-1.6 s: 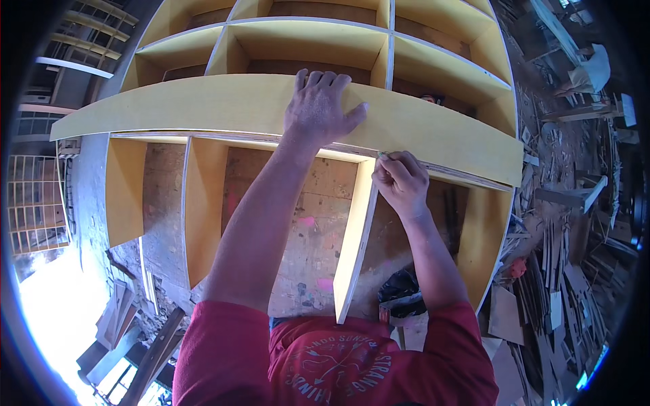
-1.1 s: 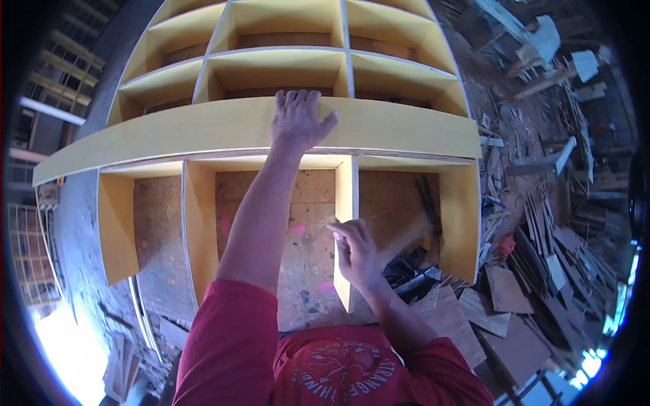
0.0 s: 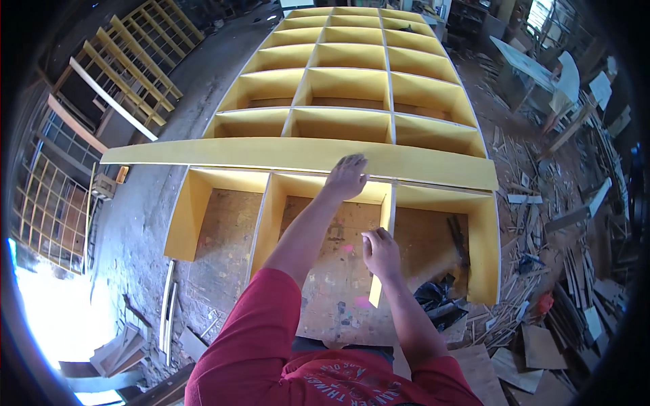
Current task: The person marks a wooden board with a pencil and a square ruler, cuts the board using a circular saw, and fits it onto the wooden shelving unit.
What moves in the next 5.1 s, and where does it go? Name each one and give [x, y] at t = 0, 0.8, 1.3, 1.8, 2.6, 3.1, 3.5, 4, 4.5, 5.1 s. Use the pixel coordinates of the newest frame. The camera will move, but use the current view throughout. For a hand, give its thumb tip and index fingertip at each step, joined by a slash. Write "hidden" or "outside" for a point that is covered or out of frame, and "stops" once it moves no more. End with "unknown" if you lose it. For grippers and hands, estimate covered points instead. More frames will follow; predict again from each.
small green pencil: [366, 235] [377, 247] [287, 189] [286, 181] [286, 180] [288, 184] [284, 181] stops
left hand: [366, 175]/[365, 159] [278, 148]/[276, 135] stops
right hand: [367, 239]/[367, 235] [378, 245]/[376, 240] [286, 187]/[284, 182] [284, 180]/[284, 178] [284, 178]/[283, 176] [284, 181]/[284, 178] [281, 180]/[281, 177] stops

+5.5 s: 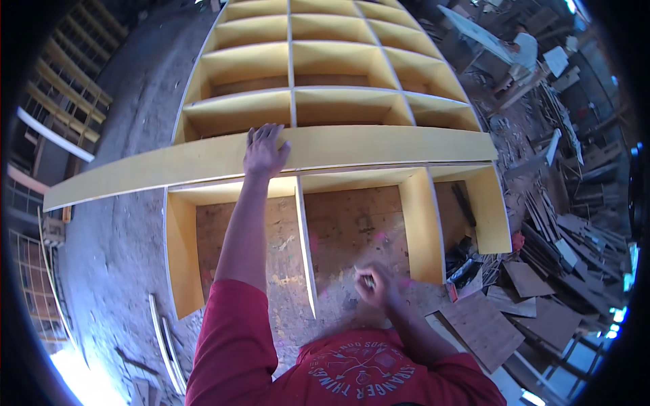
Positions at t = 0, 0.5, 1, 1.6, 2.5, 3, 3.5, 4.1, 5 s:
small green pencil: [366, 279] [398, 308] [383, 312] [327, 295] [182, 191] [186, 191] [183, 194] [183, 191] [230, 286]
left hand: [286, 143]/[279, 125] [290, 185]/[274, 164] [263, 298]/[247, 283] [162, 248]/[155, 237] [193, 168]/[180, 143] [194, 169]/[181, 144] [194, 168]/[180, 144] [195, 168]/[181, 144] [189, 186]/[175, 165]
right hand: [358, 277]/[361, 273] [394, 306]/[395, 301] [375, 314]/[377, 308] [319, 291]/[322, 290] [180, 188]/[175, 187] [185, 187]/[179, 187] [181, 190]/[175, 189] [182, 188]/[176, 186] [257, 311]/[256, 304]

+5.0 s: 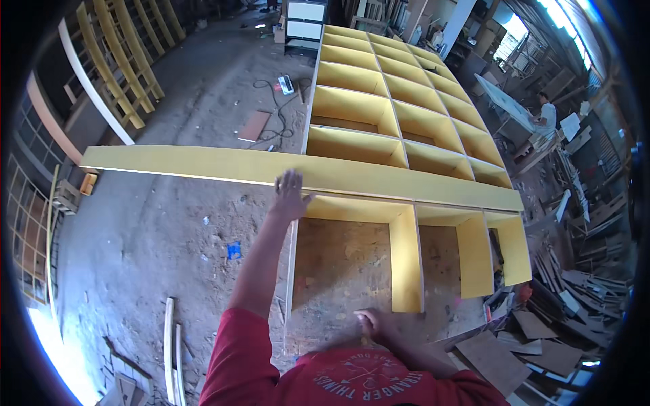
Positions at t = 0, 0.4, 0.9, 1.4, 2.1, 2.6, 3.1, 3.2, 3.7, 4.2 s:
small green pencil: [345, 288] [361, 329] [331, 342] [312, 305] hidden hidden hidden [299, 319] [394, 378] hidden
left hand: [309, 194]/[293, 172] [258, 334]/[247, 326] [270, 401]/[267, 400] [212, 350]/[209, 350] [193, 333]/[191, 327] [186, 227]/[187, 220] [279, 266]/[284, 265] [286, 278]/[292, 277] [311, 299]/[315, 290] [294, 289]/[295, 281]
right hand: [358, 314]/[355, 309] [359, 327]/[360, 323] [322, 346]/[327, 342] [296, 304]/[306, 296] [291, 293]/[302, 281] [287, 298]/[299, 285] [285, 302]/[303, 300] [288, 309]/[312, 312] [395, 368]/[401, 370] [477, 314]/[486, 309]

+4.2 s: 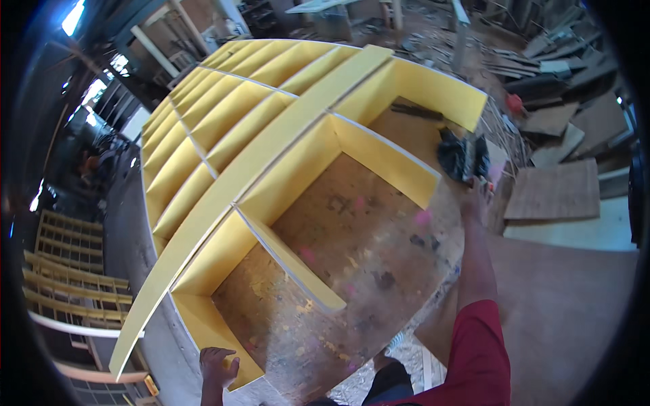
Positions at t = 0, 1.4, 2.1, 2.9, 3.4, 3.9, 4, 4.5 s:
long yellow wooden board: [188, 233] [188, 233] [188, 233] [198, 265] [186, 268] [199, 267] [202, 267] [208, 264]
small green pencil: hidden hidden [159, 389] [143, 281] [147, 229] [160, 229] stops
metal square ruler with orange handle: [490, 185] hidden [145, 388] [159, 326] [127, 300] [147, 290] [150, 288] [159, 268]
left hand: [237, 360]/[232, 354] [244, 378]/[240, 365] [149, 397]/[141, 389] [152, 329]/[149, 327] [121, 308]/[118, 303] [137, 292]/[136, 286] [139, 288]/[140, 282] [146, 266]/[155, 262]
right hand: [471, 191]/[475, 176] [350, 389]/[360, 382] [160, 385]/[154, 382] [182, 278]/[172, 263] [153, 259]/[150, 247] [159, 252]/[162, 239] [161, 250]/[165, 238] [159, 244]/[163, 236]

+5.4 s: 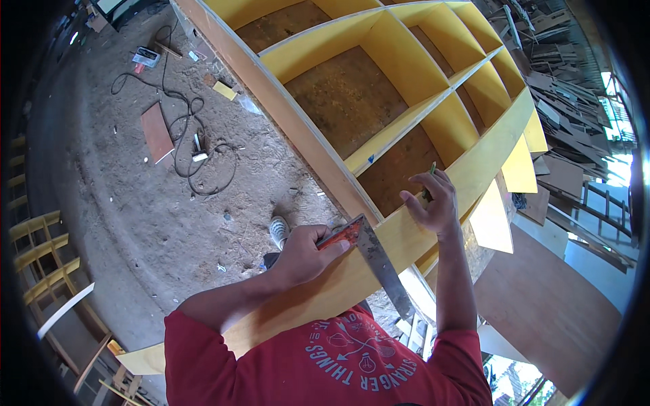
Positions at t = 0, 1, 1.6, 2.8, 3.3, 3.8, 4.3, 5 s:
long yellow wooden board: [391, 245] [383, 246] [377, 251] [373, 248] [375, 235] [385, 230] [376, 214] [357, 193]
small green pencil: [431, 175] [413, 249] [393, 239] [417, 291] hidden hidden hidden hidden
metal square ruler with orange handle: [371, 247] [374, 248] [373, 248] [370, 247] [400, 228] [476, 204] [472, 254] [414, 313]
left hand: [347, 245]/[334, 250] [351, 242]/[328, 251] [349, 241]/[329, 249] [342, 238]/[327, 247] [335, 244]/[326, 230] [287, 290]/[276, 276] [265, 286]/[250, 274] [146, 333]/[134, 335]
right hand: [404, 195]/[416, 182] [399, 239]/[395, 231] [384, 239]/[386, 230] [409, 288]/[407, 284] [404, 285]/[422, 268] [449, 250]/[466, 240] [443, 297]/[457, 288] [391, 343]/[404, 333]

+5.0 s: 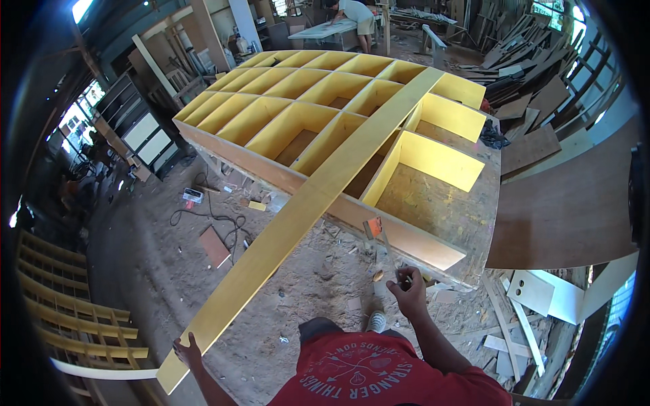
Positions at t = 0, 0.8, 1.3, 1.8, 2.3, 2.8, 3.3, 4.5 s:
long yellow wooden board: [318, 193] [323, 194] [311, 225] [300, 279] [390, 290] [408, 248] [416, 168] [416, 168]
metal square ruler with orange handle: [386, 242] [329, 336] [336, 389] [349, 404] outside outside [499, 298] hidden
left hand: [190, 334]/[179, 339] [226, 354]/[218, 364] [263, 375]/[266, 384] [269, 365]/[269, 369] [382, 361]/[383, 359] [406, 402]/[409, 386] [300, 342]/[294, 338] [244, 292]/[240, 295]
right hand: [387, 284]/[400, 274] [323, 372]/[340, 363] outside outside outside outside [484, 330]/[496, 327] [424, 153]/[427, 153]

